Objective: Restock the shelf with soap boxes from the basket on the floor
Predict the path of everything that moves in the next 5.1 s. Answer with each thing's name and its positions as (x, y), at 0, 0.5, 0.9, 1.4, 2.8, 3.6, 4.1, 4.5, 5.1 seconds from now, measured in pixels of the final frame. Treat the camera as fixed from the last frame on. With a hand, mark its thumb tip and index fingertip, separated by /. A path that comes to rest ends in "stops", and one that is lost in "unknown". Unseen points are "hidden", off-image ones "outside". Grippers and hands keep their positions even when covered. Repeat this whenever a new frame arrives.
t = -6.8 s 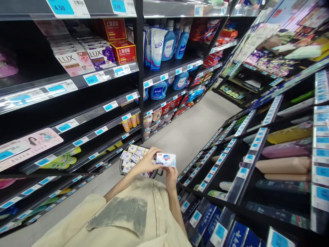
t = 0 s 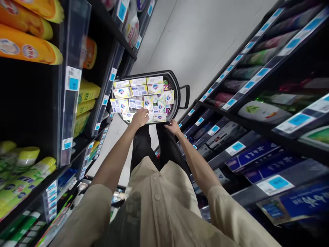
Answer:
white and yellow soap box: (160, 118) (159, 118) (157, 118) (165, 128) (141, 171) (69, 246) outside outside outside
left hand: (146, 116)/(148, 114) (138, 116)/(138, 111) (150, 102)/(142, 98) (153, 102)/(143, 95) unknown
right hand: (164, 126)/(169, 119) (159, 124)/(165, 117) (155, 121)/(161, 118) (164, 128)/(165, 130) (137, 183)/(148, 161) outside/(69, 234) outside outside outside

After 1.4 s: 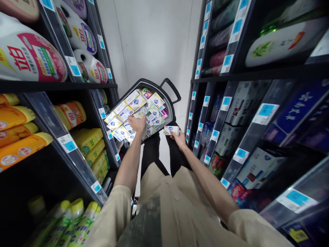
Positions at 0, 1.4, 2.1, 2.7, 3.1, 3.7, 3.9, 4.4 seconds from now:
white and yellow soap box: (171, 130) (155, 196) outside outside outside outside outside outside
right hand: (170, 131)/(172, 131) (154, 212)/(158, 181) outside outside outside outside outside outside

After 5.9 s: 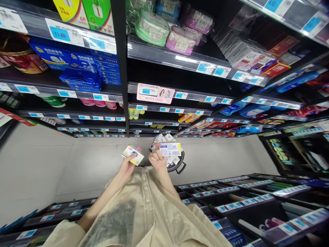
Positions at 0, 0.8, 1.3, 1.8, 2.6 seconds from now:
white and yellow soap box: (170, 149) (169, 148) (149, 143) (140, 148) (146, 149)
right hand: (157, 149)/(159, 151) (155, 146)/(158, 150) (152, 147)/(153, 144) (141, 155)/(148, 147) (148, 145)/(147, 147)

